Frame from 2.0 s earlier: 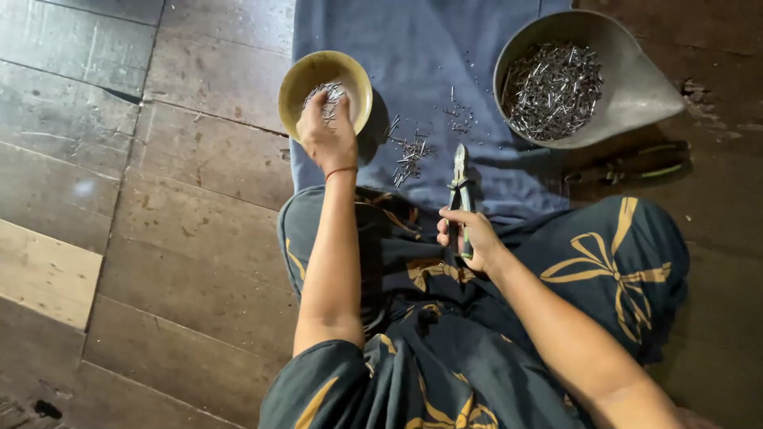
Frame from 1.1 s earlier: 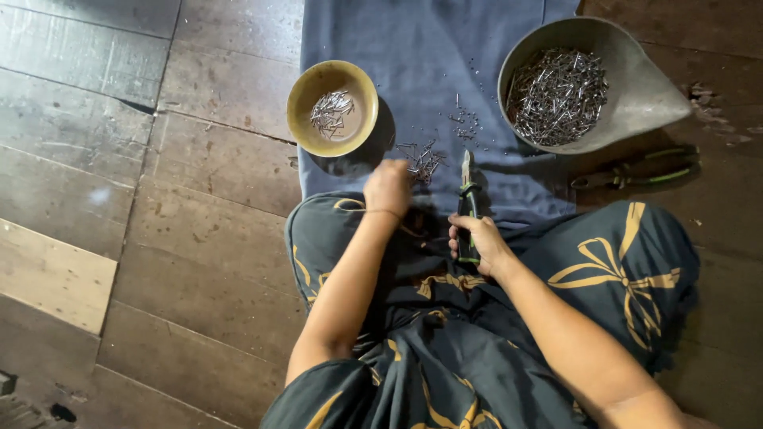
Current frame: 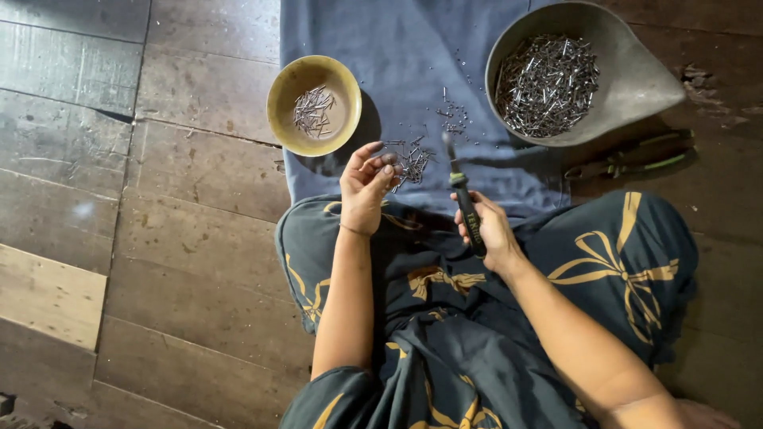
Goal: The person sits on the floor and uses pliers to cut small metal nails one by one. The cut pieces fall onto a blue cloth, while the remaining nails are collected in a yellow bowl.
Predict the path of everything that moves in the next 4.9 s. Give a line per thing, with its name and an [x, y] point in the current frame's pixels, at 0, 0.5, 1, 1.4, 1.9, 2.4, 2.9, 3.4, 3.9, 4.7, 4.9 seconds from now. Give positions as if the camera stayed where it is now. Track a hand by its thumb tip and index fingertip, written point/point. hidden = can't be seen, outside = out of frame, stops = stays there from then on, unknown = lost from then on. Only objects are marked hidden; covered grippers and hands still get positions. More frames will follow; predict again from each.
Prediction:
green and black cutting pliers: [463, 194] [438, 209] [442, 206] [443, 208] [443, 208] [444, 216] [449, 216] [445, 212] [447, 211] [450, 218] [449, 219]
small metal nail: [390, 167] [399, 166] [407, 170] [417, 165] [420, 163] [429, 166] [439, 172] [426, 162] [429, 163] [438, 170] [438, 170]
left hand: [391, 168]/[379, 144] [407, 171]/[392, 147] [413, 174]/[401, 154] [426, 175]/[415, 154] [422, 167]/[418, 162] [432, 171]/[428, 168] [442, 173]/[440, 172] [426, 165]/[426, 162] [430, 167]/[428, 163] [439, 174]/[438, 173] [438, 173]/[437, 175]
right hand: [467, 203]/[453, 199] [443, 220]/[449, 204] [446, 210]/[443, 210] [449, 205]/[431, 217] [453, 200]/[431, 220] [448, 201]/[423, 219] [430, 226]/[432, 238] [447, 217]/[435, 231] [454, 201]/[432, 227] [434, 223]/[428, 233] [433, 225]/[429, 233]

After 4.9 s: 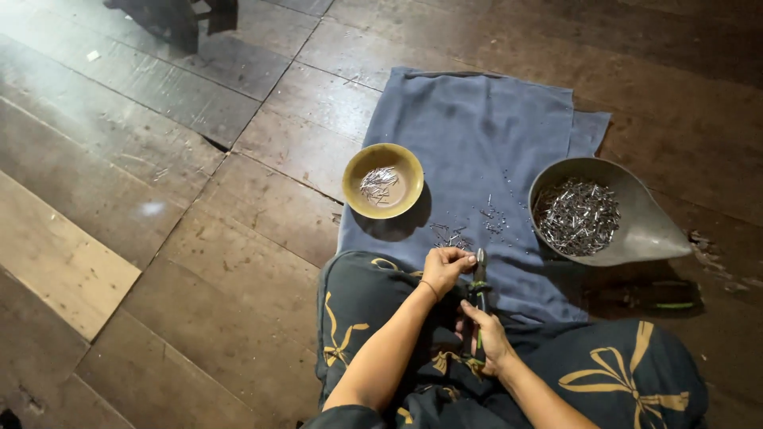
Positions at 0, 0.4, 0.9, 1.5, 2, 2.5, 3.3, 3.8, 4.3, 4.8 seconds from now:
green and black cutting pliers: [479, 300] [478, 302] [505, 290] [493, 293] [496, 292] [492, 285] [478, 292] [483, 292] [479, 297] [483, 305]
small metal nail: hidden hidden hidden hidden [458, 248] [456, 242] [456, 243] [463, 241] [469, 250] [479, 257]
left hand: [476, 258]/[474, 260] [476, 255]/[474, 255] [407, 188]/[383, 181] [450, 252]/[453, 254] [452, 256]/[460, 250] [451, 252]/[455, 233] [460, 257]/[458, 235] [457, 245]/[460, 235] [470, 256]/[469, 255] [478, 258]/[477, 260]
right hand: [464, 302]/[458, 308] [462, 300]/[460, 312] [496, 285]/[484, 294] [477, 295]/[475, 302] [481, 294]/[479, 302] [500, 294]/[492, 287] [486, 289]/[483, 293] [491, 282]/[463, 296] [492, 283]/[456, 292] [464, 306]/[453, 317]

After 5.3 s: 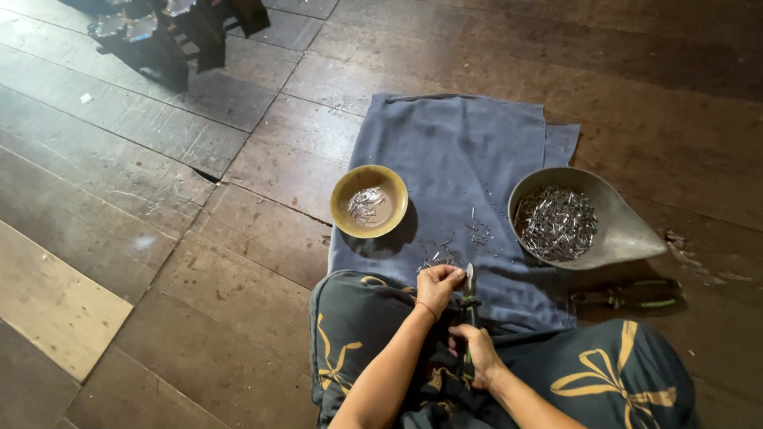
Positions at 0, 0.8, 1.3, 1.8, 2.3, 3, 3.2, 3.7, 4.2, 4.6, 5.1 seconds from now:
green and black cutting pliers: [469, 316] [480, 302] [481, 299] [474, 295] [464, 302] [468, 300] [467, 300] [468, 299] [466, 300] [481, 292] [478, 292]
small metal nail: hidden hidden [431, 259] [437, 259] [440, 262] [450, 260] [449, 260] [450, 258] [444, 252] hidden hidden
left hand: [464, 272]/[466, 274] [433, 275]/[426, 262] [433, 262]/[435, 250] [437, 261]/[431, 240] [442, 268]/[413, 229] [455, 265]/[450, 254] [453, 265]/[450, 255] [453, 265]/[451, 255] [441, 255]/[442, 251] [432, 263]/[435, 246] [431, 272]/[432, 266]
right hand: [450, 328]/[455, 341] [462, 310]/[463, 320] [462, 306]/[465, 314] [483, 304]/[473, 297] [466, 302]/[465, 300] [477, 292]/[451, 302] [476, 291]/[451, 306] [479, 292]/[450, 302] [472, 302]/[453, 305] [487, 295]/[465, 294] [486, 295]/[465, 295]

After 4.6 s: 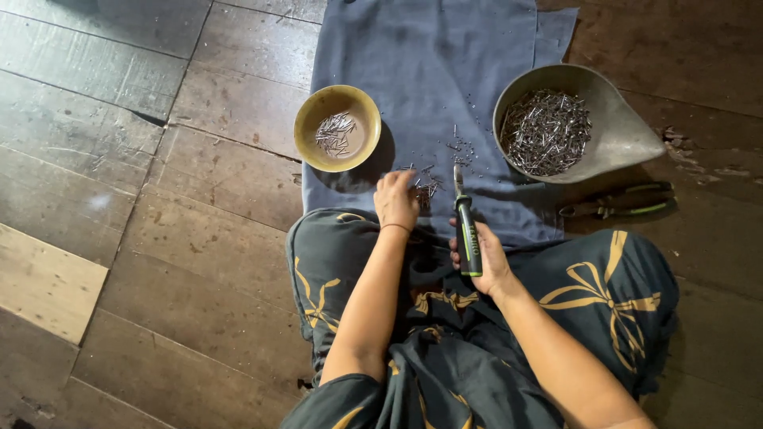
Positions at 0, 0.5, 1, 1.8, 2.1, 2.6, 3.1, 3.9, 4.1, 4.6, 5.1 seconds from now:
green and black cutting pliers: [465, 218] [463, 218] [448, 231] [462, 220] [447, 230] [454, 227] [451, 232] [453, 240] [452, 238] [468, 226] [466, 226]
small metal nail: hidden hidden [424, 183] [423, 186] [421, 186] [428, 183] [439, 190] [443, 196] [434, 185] hidden hidden
left hand: [413, 192]/[415, 173] [413, 201]/[414, 195] [422, 186]/[422, 179] [420, 190]/[422, 183] [419, 190]/[422, 184] [429, 192]/[426, 178] [440, 193]/[436, 189] [442, 196]/[443, 196] [430, 186]/[431, 187] [411, 200]/[410, 195] [415, 192]/[415, 186]
right hand: [471, 221]/[449, 222] [471, 221]/[449, 222] [457, 227]/[453, 223] [469, 223]/[459, 222] [452, 233]/[453, 222] [462, 219]/[438, 227] [472, 216]/[431, 231] [435, 248]/[437, 261] [433, 245]/[434, 253] [451, 236]/[454, 243] [448, 240]/[453, 247]

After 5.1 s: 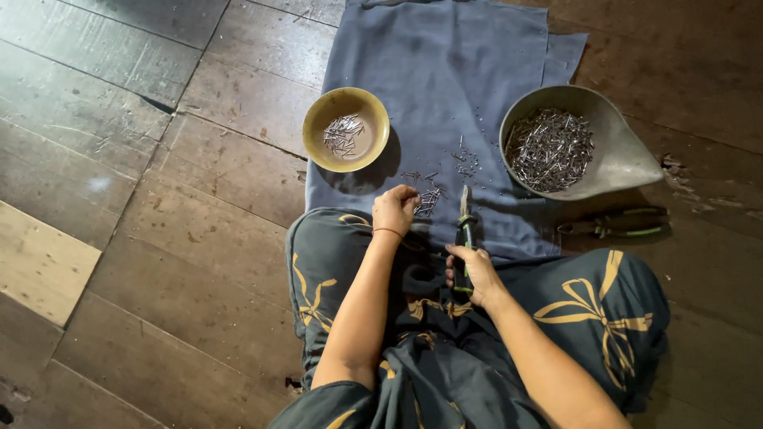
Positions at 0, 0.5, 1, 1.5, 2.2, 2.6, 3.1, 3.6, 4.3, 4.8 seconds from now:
green and black cutting pliers: [465, 235] [463, 232] [446, 239] [450, 236] [450, 241] [452, 242] [450, 248] [455, 240] stops
small metal nail: [417, 195] [416, 191] [422, 187] [434, 192] [438, 193] [443, 195] [444, 202] hidden hidden hidden
left hand: [417, 198]/[417, 192] [417, 197]/[421, 181] [419, 189]/[418, 184] [434, 196]/[432, 192] [439, 196]/[437, 192] [445, 198]/[442, 199] [446, 203]/[442, 205] [364, 140]/[343, 134] outside outside
right hand: [446, 247]/[451, 255] [475, 228]/[449, 243] [450, 244]/[445, 239] [461, 228]/[437, 241] [457, 228]/[425, 239] [436, 247]/[428, 254] [432, 264]/[434, 269] [438, 252]/[443, 258] stops

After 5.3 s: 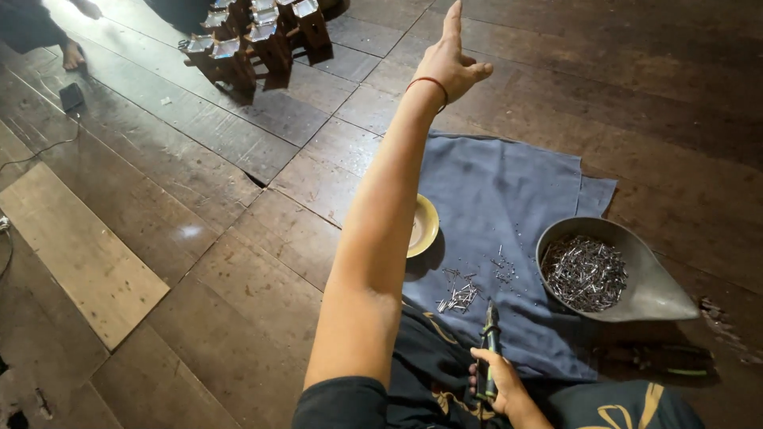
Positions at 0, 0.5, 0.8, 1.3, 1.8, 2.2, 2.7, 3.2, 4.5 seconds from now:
green and black cutting pliers: [489, 347] [489, 346] [489, 346] [490, 347] [489, 347] [490, 347] [488, 350] [498, 332] [501, 337]
left hand: [490, 68]/[457, 2] [486, 63]/outside [483, 52]/[451, 12] [486, 45]/[459, 28] [487, 46]/[458, 35] [483, 56]/[456, 27] [526, 266]/[522, 200] [447, 313]/[452, 278] [465, 300]/[465, 289]

